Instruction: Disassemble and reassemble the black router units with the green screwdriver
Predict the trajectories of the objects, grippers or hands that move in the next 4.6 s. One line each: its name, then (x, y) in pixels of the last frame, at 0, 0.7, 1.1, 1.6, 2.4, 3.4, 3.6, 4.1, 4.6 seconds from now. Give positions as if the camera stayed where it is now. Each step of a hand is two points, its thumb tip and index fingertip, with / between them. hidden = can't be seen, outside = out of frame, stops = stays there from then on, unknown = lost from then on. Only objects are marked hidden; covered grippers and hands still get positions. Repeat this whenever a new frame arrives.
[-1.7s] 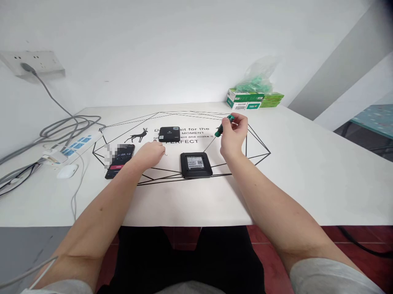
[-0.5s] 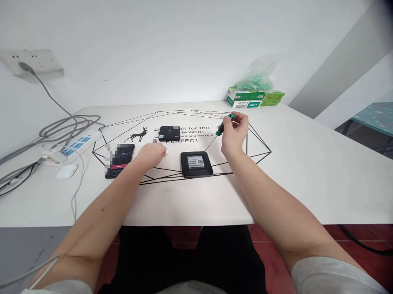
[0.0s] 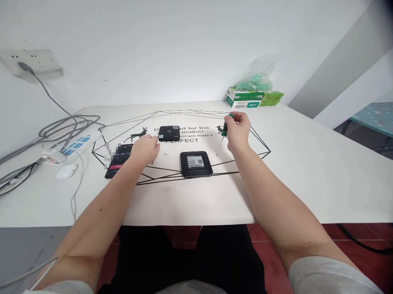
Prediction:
green and black screwdriver: (224, 132) (224, 140) (223, 147) stops
small clear-handled screwdriver: (153, 137) (151, 131) (162, 138) (161, 138) (160, 141) (159, 146) (161, 147) (165, 149) (153, 148)
black router bottom cover with label: (196, 163) (196, 163) (186, 164) (186, 163) (186, 163) (188, 162) stops
black router housing shell: (196, 167) (196, 167) (185, 168) (186, 167) (185, 168) (187, 165) stops
left hand: (158, 145)/(156, 146) (152, 132)/(152, 134) (164, 136)/(154, 119) (163, 135)/(154, 124) (161, 136)/(153, 127) (160, 140)/(152, 135) (162, 141)/(155, 136) (170, 144)/(162, 139) (158, 145)/(155, 134)
right hand: (224, 118)/(225, 116) (201, 161)/(195, 147) (192, 181)/(178, 155) (192, 181)/(178, 155) (191, 181)/(178, 154) (195, 178)/(179, 153) (193, 180)/(177, 155) (193, 180)/(176, 155) (187, 179)/(178, 154)

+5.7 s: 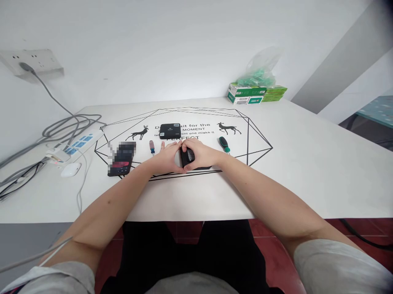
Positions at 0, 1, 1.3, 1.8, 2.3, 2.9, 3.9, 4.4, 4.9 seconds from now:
black router bottom cover with label: (189, 157) (193, 165) (189, 170) stops
black router housing shell: (187, 160) (185, 148) (186, 148) (184, 149) (186, 152) (186, 152) (183, 146) (176, 143) (176, 143)
green circuit board: hidden (185, 147) (185, 147) (183, 148) (186, 151) (182, 146) (208, 141) (206, 144) (211, 146)
left hand: (187, 173)/(186, 143) (178, 159)/(177, 145) (180, 157)/(178, 144) (181, 155)/(179, 143) (180, 156)/(177, 134) (178, 146)/(181, 138) (177, 154)/(174, 150) (175, 153)/(174, 144) (183, 179)/(177, 166)
right hand: (185, 171)/(187, 153) (205, 175)/(202, 158) (205, 187)/(198, 167) (184, 153)/(182, 151) (180, 149)/(180, 149) (182, 145)/(182, 145) (216, 139)/(214, 132) (212, 138)/(212, 141) (225, 143)/(231, 135)

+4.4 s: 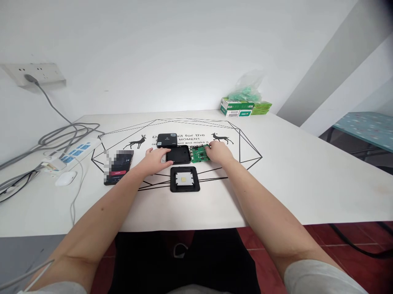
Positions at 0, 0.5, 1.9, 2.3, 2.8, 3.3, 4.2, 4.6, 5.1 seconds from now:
left hand: (172, 162)/(170, 153) (179, 187)/(174, 174) (181, 188)/(187, 160) (181, 189)/(188, 164) (183, 189)/(180, 175) (183, 188)/(189, 160) (183, 188)/(187, 158) stops
right hand: (206, 147)/(207, 150) (219, 152)/(224, 145) (177, 149)/(178, 134) (177, 150)/(177, 136) (176, 151)/(176, 137) (174, 148)/(176, 142) (178, 144)/(179, 142) (184, 140)/(179, 138) (188, 138)/(181, 140)

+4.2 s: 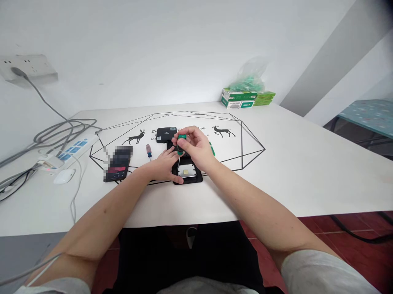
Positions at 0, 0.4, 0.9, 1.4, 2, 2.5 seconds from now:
right hand: (178, 138)/(179, 135) (184, 134)/(179, 132) (188, 132)/(181, 133) (184, 136)/(183, 132) (186, 135)/(181, 134) (184, 136)/(187, 131)

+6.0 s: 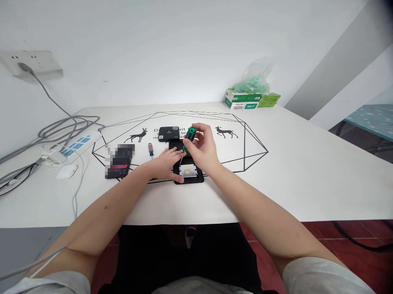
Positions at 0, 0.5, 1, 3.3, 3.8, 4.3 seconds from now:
green and black screwdriver: (188, 140) (195, 136) (194, 137) (183, 149) stops
right hand: (185, 140)/(191, 127) (192, 134)/(203, 123) (191, 136)/(200, 124) (180, 149)/(180, 135) (175, 154)/(179, 141) (177, 151)/(182, 138)

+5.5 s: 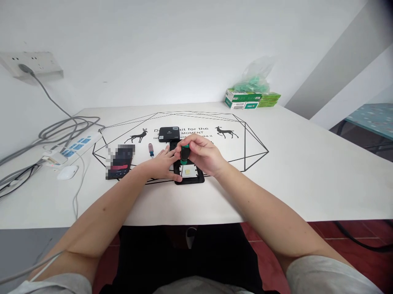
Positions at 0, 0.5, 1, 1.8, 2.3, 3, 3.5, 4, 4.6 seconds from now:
green and black screwdriver: (184, 158) (187, 155) (186, 154) (188, 153) (189, 152) stops
right hand: (188, 143)/(183, 146) (191, 142)/(191, 143) (192, 138)/(186, 141) (187, 144)/(185, 139) (192, 140)/(186, 135) (190, 142)/(190, 134) (185, 145)/(188, 138) (190, 144)/(190, 138) (197, 143)/(189, 138)

